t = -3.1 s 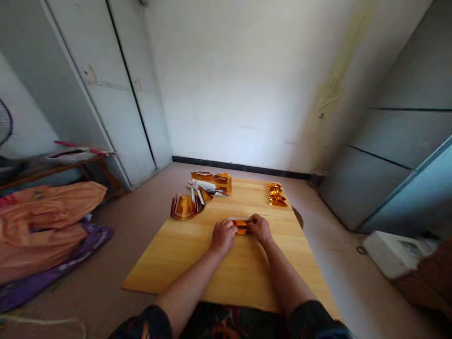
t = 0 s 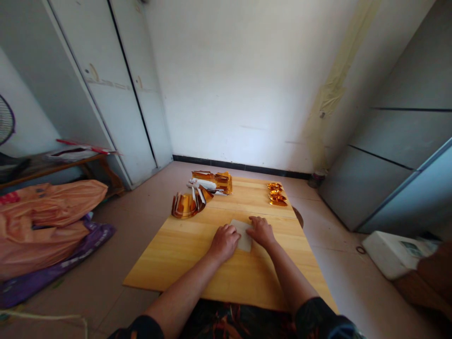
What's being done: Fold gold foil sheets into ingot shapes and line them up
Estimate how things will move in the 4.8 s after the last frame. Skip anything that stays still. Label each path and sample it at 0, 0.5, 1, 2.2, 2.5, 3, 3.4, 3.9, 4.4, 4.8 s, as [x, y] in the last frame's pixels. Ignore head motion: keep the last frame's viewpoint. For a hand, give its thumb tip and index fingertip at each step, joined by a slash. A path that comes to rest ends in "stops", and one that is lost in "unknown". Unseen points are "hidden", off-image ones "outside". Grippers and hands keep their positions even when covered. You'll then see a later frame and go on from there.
right hand: [250, 231]/[249, 219] [246, 228]/[243, 222] [242, 235]/[238, 233] [241, 239]/[237, 234] [244, 237]/[241, 234] [247, 236]/[241, 233] [249, 236]/[245, 236] [251, 245]/[247, 239] [248, 243]/[246, 239] [249, 236]/[247, 237]

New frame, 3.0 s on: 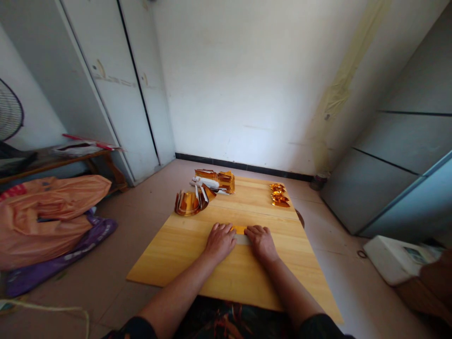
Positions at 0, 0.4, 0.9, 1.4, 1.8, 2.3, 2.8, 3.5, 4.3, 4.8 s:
gold foil sheet: [241, 235] [243, 235] [243, 234] [241, 232] [240, 232] [239, 231] [239, 231] [240, 231] [240, 230] [237, 226]
left hand: [235, 239]/[236, 234] [239, 241]/[244, 242] [242, 244]/[244, 242] [243, 241]/[243, 243] [240, 241]/[243, 243] [238, 243]/[242, 245] [240, 244]/[245, 244] [241, 244]/[244, 245] [241, 245]/[242, 247] [236, 235]/[234, 237]
right hand: [248, 236]/[243, 233] [251, 235]/[246, 235] [252, 245]/[248, 239] [249, 242]/[248, 238] [250, 235]/[248, 237] [247, 235]/[247, 235] [248, 235]/[248, 235] [252, 235]/[249, 233] [250, 236]/[248, 232] [247, 241]/[242, 240]

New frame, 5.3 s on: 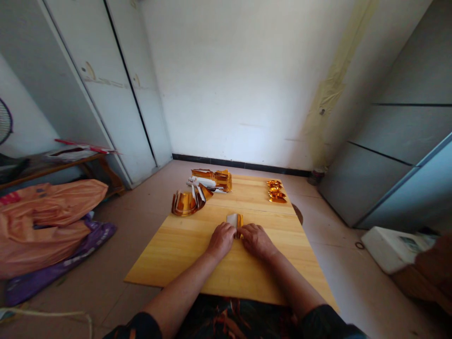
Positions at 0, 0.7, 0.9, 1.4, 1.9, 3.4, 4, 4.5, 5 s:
gold foil sheet: [234, 224] [237, 227] [237, 227] [236, 227] [236, 225] [234, 235] [235, 232] [235, 230] [232, 229]
left hand: [232, 233]/[234, 237] [230, 241]/[235, 241] [229, 239]/[235, 240] [232, 240]/[234, 240] [230, 239]/[233, 239] [224, 244]/[228, 245] [224, 243]/[230, 241] stops
right hand: [244, 238]/[236, 233] [240, 241]/[238, 241] [239, 242]/[237, 240] [237, 239]/[237, 240] [234, 240]/[235, 238] [244, 240]/[239, 235] [246, 225]/[245, 213] [243, 227]/[239, 217] [233, 238]/[229, 236]

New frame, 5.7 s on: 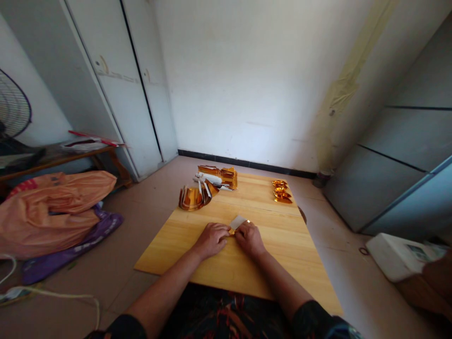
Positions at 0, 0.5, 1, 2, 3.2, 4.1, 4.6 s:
left hand: [224, 240]/[231, 237] [224, 240]/[230, 239] [224, 240]/[234, 234] [226, 240]/[234, 237] [228, 229]/[228, 233] [231, 239]/[230, 238] [229, 236]/[230, 240]
right hand: [239, 232]/[237, 236] [238, 230]/[238, 233] [238, 230]/[238, 233] [242, 230]/[238, 231] [235, 240]/[235, 243] [240, 237]/[241, 241] [241, 238]/[240, 241]

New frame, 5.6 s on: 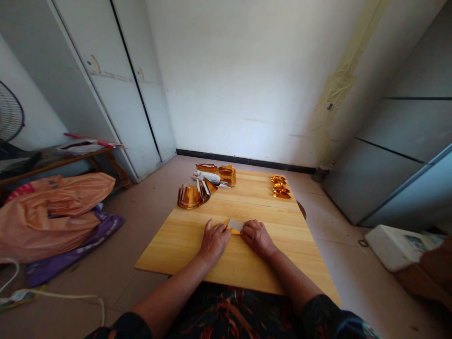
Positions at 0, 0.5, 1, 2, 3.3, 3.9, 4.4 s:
left hand: [228, 232]/[229, 237] [228, 239]/[231, 237] [228, 240]/[231, 239] [231, 241]/[235, 236] [228, 244]/[232, 241] [232, 234]/[230, 235] [223, 232]/[226, 232]
right hand: [242, 234]/[241, 235] [241, 229]/[242, 231] [240, 229]/[242, 230] [241, 232]/[242, 228] [236, 235]/[233, 232] [237, 225]/[236, 227] [235, 244]/[232, 240]

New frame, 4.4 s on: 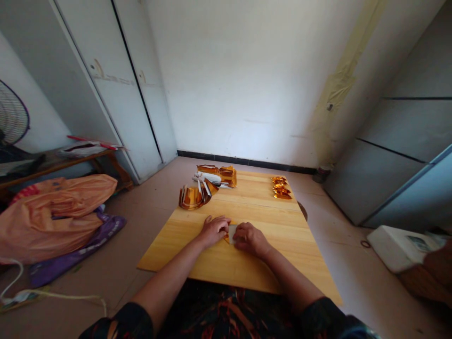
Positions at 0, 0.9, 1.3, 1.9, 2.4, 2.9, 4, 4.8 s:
left hand: [224, 232]/[228, 232] [228, 240]/[231, 228] [227, 241]/[228, 234] [226, 241]/[227, 235] [227, 240]/[228, 235] [226, 240]/[228, 238] [226, 241]/[230, 238] [227, 235]/[232, 234]
right hand: [237, 245]/[233, 241] [231, 237]/[228, 239] [235, 238]/[230, 238] [229, 233]/[229, 235] [229, 233]/[232, 233] [231, 233]/[233, 232] [242, 231]/[240, 229] [234, 238]/[230, 241]

